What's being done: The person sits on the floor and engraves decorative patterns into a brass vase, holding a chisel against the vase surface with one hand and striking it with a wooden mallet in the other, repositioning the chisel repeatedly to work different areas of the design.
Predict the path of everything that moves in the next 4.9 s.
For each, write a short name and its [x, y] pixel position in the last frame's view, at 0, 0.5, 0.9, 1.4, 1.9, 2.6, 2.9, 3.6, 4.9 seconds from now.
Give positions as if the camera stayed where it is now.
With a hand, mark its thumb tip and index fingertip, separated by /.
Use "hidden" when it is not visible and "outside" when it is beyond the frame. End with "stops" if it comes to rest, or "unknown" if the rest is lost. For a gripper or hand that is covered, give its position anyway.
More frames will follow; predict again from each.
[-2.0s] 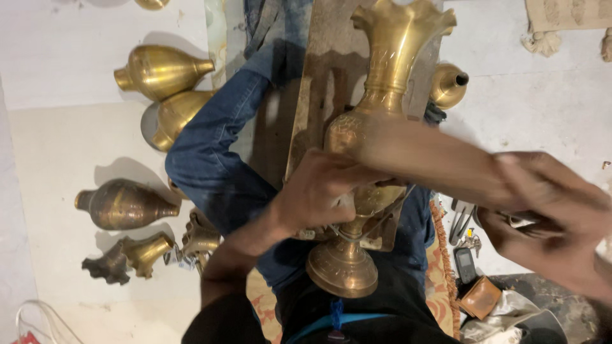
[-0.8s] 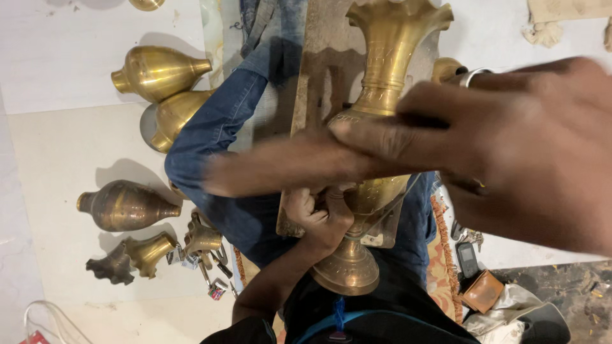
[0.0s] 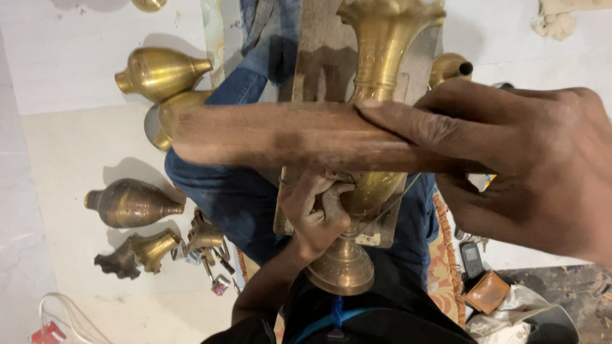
wooden mallet stick: [325, 137] [348, 128] [352, 145] [387, 92] [428, 161] [474, 245] [546, 216] [406, 139] [461, 81]
small metal chisel: [339, 178] [337, 171] [347, 169] [359, 167] [377, 179] [406, 197] [404, 186] hidden [387, 127]
left hand: [333, 191]/[335, 176] [336, 174]/[339, 167] [337, 183]/[339, 167] [351, 194]/[357, 161] [362, 200]/[383, 167] [380, 166]/[422, 188] [376, 172]/[412, 179] [346, 190]/[344, 165] [385, 162]/[380, 110]
right hand: [448, 167]/[377, 132] [450, 155]/[397, 107] [454, 145]/[381, 122] [483, 161]/[439, 100] [488, 197]/[492, 137] [459, 240]/[500, 234] [490, 231]/[517, 203] [491, 166]/[440, 113] [527, 129]/[504, 72]

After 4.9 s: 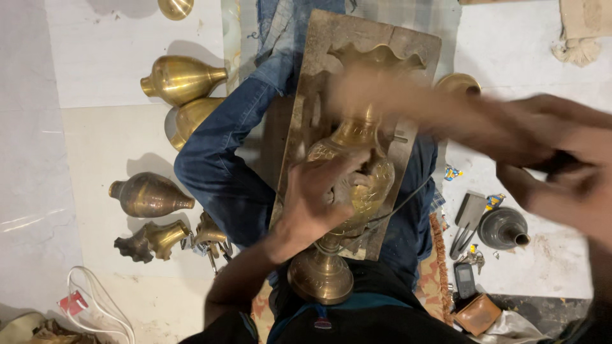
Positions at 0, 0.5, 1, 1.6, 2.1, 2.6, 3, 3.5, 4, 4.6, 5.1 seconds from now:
wooden mallet stick: [449, 119] [488, 172] [471, 226] [460, 165] [417, 132] [359, 116] [384, 114] [473, 124] [396, 120] [361, 119] [425, 132]
small metal chisel: [363, 167] [394, 170] [403, 198] [353, 155] [356, 165] [345, 164] [341, 159] [373, 163] [344, 161] [327, 160] [364, 161]
left hand: [354, 202]/[362, 148] [349, 180]/[394, 159] [365, 180]/[409, 182] [349, 167]/[352, 136] [345, 182]/[352, 149] [342, 185]/[336, 153] [341, 174]/[340, 145] [336, 179]/[376, 146] [334, 168]/[340, 143] [329, 171]/[329, 150] [345, 179]/[362, 143]
right hand: [508, 172]/[489, 117] [489, 221]/[498, 202] [471, 240]/[495, 235] [456, 218]/[472, 180] [505, 158]/[463, 140] [442, 145]/[389, 105] [478, 159]/[431, 101] [490, 187]/[498, 124] [479, 152]/[460, 132] [469, 130]/[409, 98] [468, 170]/[444, 110]

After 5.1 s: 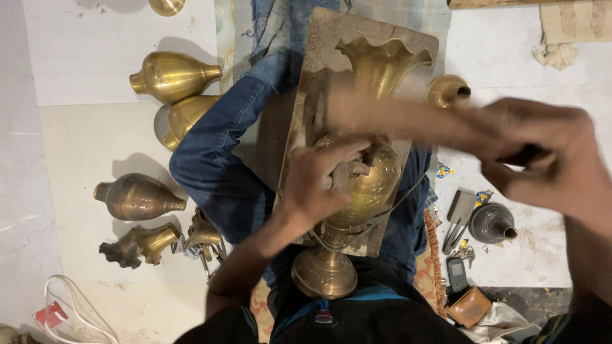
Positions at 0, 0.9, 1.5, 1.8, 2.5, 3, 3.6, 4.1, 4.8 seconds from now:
wooden mallet stick: [430, 126] [471, 233] [469, 222] [460, 180] [365, 112] [393, 90] [450, 156] [481, 239] [427, 269]
small metal chisel: [368, 156] [396, 186] [383, 172] [380, 169] [340, 167] [345, 162] [385, 164] [399, 202] [395, 227]
left hand: [349, 174]/[367, 137] [373, 191]/[406, 174] [356, 180]/[393, 168] [356, 177]/[384, 157] [338, 181]/[343, 166] [342, 171]/[344, 145] [351, 191]/[377, 159] [372, 184]/[407, 184] [372, 199]/[402, 217]
right hand: [472, 162]/[450, 104] [474, 268]/[492, 242] [433, 258]/[456, 231] [501, 234]/[513, 178] [481, 137]/[424, 120] [466, 154]/[435, 84] [493, 208]/[494, 161] [446, 255]/[480, 240] [398, 273]/[418, 257]

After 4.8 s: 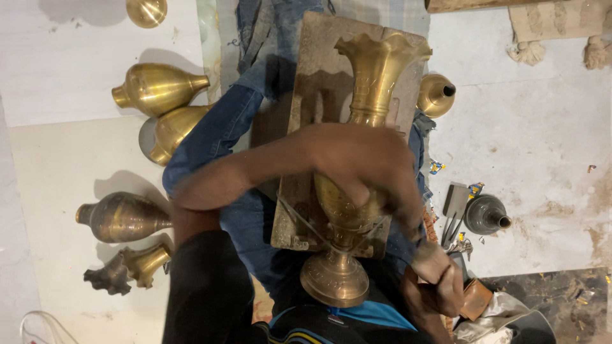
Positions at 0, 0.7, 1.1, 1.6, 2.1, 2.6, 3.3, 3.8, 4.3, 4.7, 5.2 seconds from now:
wooden mallet stick: [432, 264] [336, 315] [363, 300] [375, 288] [374, 174] [384, 151] [490, 222] [482, 255] [466, 216] [400, 146] [463, 130]
small metal chisel: [406, 222] [278, 193] [312, 173] [347, 172] [328, 201] [339, 184] [404, 189] [414, 210] [408, 190] [348, 182] [357, 163]
left hand: [379, 196]/[414, 210] [287, 199]/[277, 182] [322, 185]/[315, 161] [349, 178]/[348, 165] [333, 186]/[336, 164] [345, 181]/[353, 162] [378, 185]/[414, 178] [383, 191]/[432, 196] [380, 183]/[418, 175] [353, 184]/[357, 164] [368, 161]/[372, 146]
right hand: [403, 271]/[422, 254] [369, 318]/[363, 296] [377, 300]/[374, 270] [383, 287]/[378, 267] [431, 208]/[422, 164] [453, 165]/[400, 149] [459, 247]/[476, 227] [426, 258]/[446, 255] [466, 235]/[479, 238] [492, 158]/[440, 110] [434, 171]/[453, 137]

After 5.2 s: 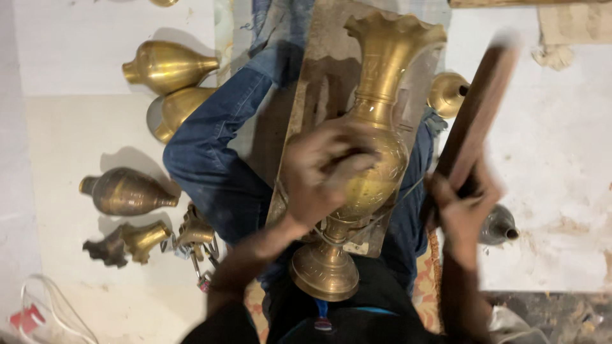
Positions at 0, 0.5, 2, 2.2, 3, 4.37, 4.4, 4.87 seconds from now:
wooden mallet stick: [473, 129] [430, 210] [515, 205] [507, 165] [416, 117] [402, 83] [408, 89] [468, 174]
small metal chisel: [356, 153] [422, 171] [407, 166] [397, 156] [351, 155] [359, 158] [360, 158] [389, 171]
left hand: [368, 151]/[373, 135] [386, 158]/[432, 163] [370, 164]/[402, 150] [364, 170]/[397, 146] [339, 164]/[354, 136] [347, 197]/[349, 154] [347, 200]/[350, 152] [354, 184]/[396, 158]
right hand: [438, 170]/[462, 136] [410, 238]/[433, 210] [465, 231]/[481, 220] [494, 215]/[506, 172] [474, 158]/[443, 98] [461, 154]/[413, 87] [466, 159]/[423, 82] [487, 226]/[496, 200]

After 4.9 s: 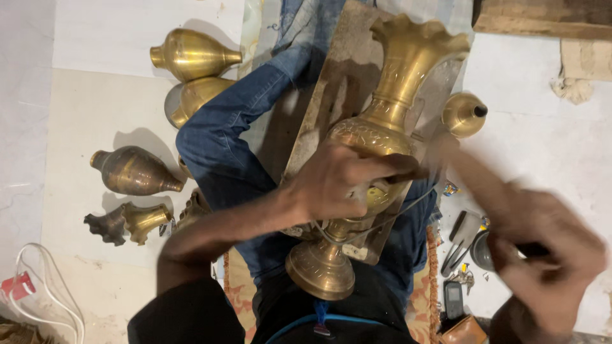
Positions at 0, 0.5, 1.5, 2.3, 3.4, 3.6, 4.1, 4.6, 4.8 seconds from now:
wooden mallet stick: [483, 189] [494, 265] [509, 283] [554, 230] [353, 155] [394, 166] [435, 148] [383, 102] [397, 110]
small metal chisel: [404, 177] [420, 207] [420, 202] [404, 181] [325, 200] [324, 199] [369, 168] [361, 165] [372, 161]
left hand: [366, 186]/[412, 165] [391, 187]/[436, 199] [388, 173]/[441, 187] [371, 182]/[411, 175] [340, 188]/[341, 192] [340, 184]/[341, 188] [368, 172]/[370, 156] [351, 181]/[361, 168] [362, 187]/[372, 154]
right hand: [497, 243]/[509, 218] [454, 298]/[478, 305] [435, 269]/[449, 267] [502, 255]/[522, 244] [456, 188]/[388, 150] [483, 193]/[407, 147] [505, 206]/[480, 144] [486, 182]/[436, 114] [489, 181]/[440, 107]

